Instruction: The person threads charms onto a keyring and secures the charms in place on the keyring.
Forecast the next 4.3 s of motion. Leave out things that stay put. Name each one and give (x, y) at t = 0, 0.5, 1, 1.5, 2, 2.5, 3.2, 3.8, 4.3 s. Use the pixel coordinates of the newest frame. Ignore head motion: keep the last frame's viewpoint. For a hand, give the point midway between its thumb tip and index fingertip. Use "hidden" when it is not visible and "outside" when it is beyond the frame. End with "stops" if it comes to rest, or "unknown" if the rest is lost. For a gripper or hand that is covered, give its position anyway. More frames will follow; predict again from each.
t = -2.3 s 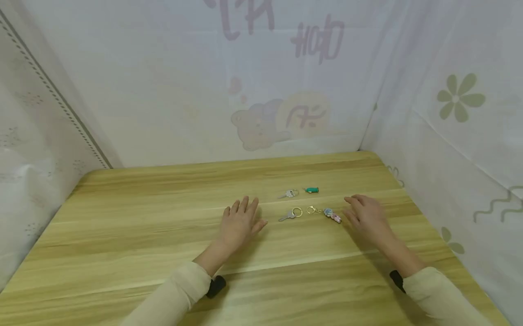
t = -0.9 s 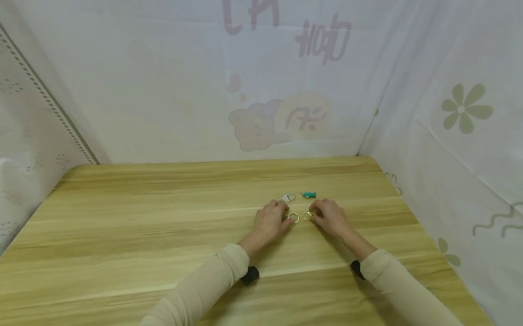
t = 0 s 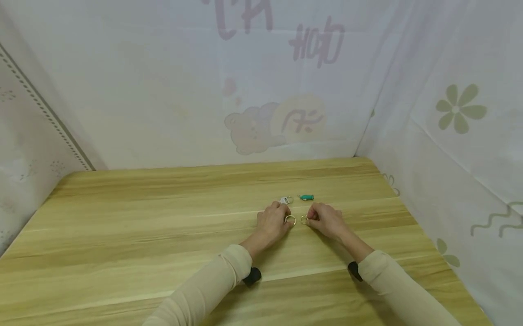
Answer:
blue and pink cartoon charm with gold clasp: (306, 219) (307, 221) (307, 225) (310, 234) (309, 234) stops

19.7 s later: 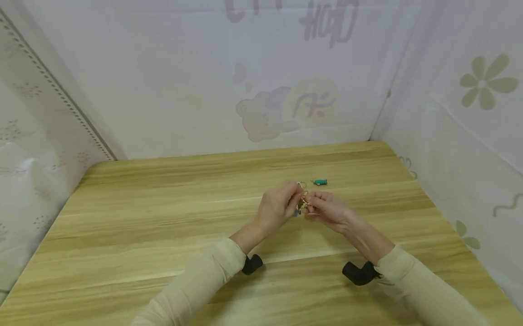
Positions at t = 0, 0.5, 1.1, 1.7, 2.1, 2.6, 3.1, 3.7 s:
silver key on large gold ring: (299, 206) (296, 202) (292, 207) (294, 215) (296, 217) (294, 216) (295, 220) (294, 220)
blue and pink cartoon charm with gold clasp: (301, 211) (303, 207) (324, 221) (324, 216) stops
left hand: (297, 195) (293, 194) (288, 202) (290, 212) (290, 217) (290, 218) (288, 222) (276, 210)
right hand: (302, 201) (302, 200) (299, 206) (313, 222) (319, 221) (321, 219) (324, 219) (332, 211)

